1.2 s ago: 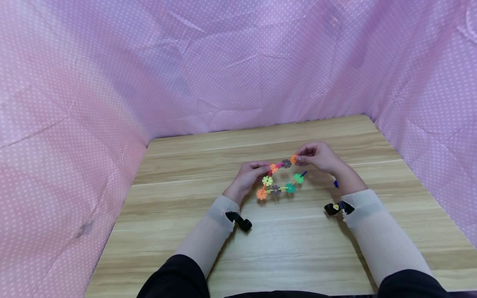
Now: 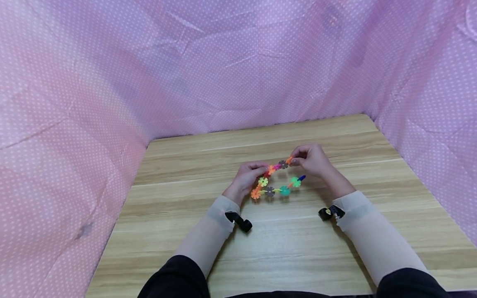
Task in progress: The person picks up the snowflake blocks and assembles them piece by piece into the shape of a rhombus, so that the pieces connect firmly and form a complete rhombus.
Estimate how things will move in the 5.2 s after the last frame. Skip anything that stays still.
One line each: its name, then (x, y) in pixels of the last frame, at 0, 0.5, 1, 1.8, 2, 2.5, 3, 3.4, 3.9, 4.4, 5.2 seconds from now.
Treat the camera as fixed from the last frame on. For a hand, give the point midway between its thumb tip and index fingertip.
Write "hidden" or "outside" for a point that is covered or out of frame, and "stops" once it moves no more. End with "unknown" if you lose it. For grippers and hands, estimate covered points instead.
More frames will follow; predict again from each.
multicolored snowflake block assembly: (271, 185) (272, 186) (279, 190) (277, 198) (278, 198) (277, 199) stops
orange snowflake block: (289, 161) (287, 159) (287, 161) (280, 167) (281, 167) (279, 168) (282, 175) (283, 179) (281, 179) (280, 177) (277, 175)
blue snowflake block: (338, 184) (338, 184) (338, 184) (338, 184) (338, 182) (323, 167) (302, 166) (289, 172) (287, 175) (285, 172) (280, 170)
left hand: (268, 168) (268, 169) (272, 169) (275, 171) (275, 171) (274, 173) (277, 178) (277, 181) (277, 181) (276, 179) (274, 175)
right hand: (290, 161) (289, 161) (288, 160) (334, 179) (345, 179) (324, 170) (302, 165) (290, 171) (287, 174) (289, 171) (284, 184)

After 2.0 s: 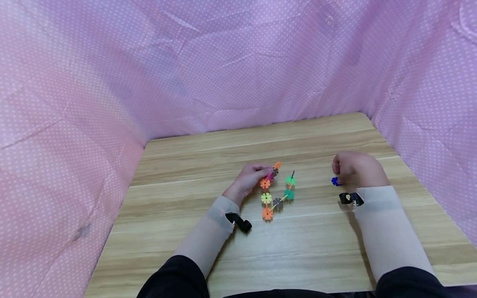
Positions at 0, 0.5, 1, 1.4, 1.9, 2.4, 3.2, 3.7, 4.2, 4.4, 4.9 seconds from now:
orange snowflake block: (278, 166) (277, 167) (280, 174) (280, 178) (279, 178) (278, 176) (274, 174) (272, 176) (270, 180) stops
blue snowflake block: (335, 180) (320, 165) (299, 165) (287, 171) (285, 174) (283, 171) (277, 169) (275, 171) (272, 174) stops
left hand: (272, 170) (272, 172) (274, 177) (275, 180) (275, 180) (273, 178) (272, 174) (270, 171) (267, 170) (268, 172) (267, 174)
right hand: (342, 177) (321, 168) (299, 163) (287, 170) (284, 172) (286, 170) (282, 183) (279, 184) (276, 185) stops

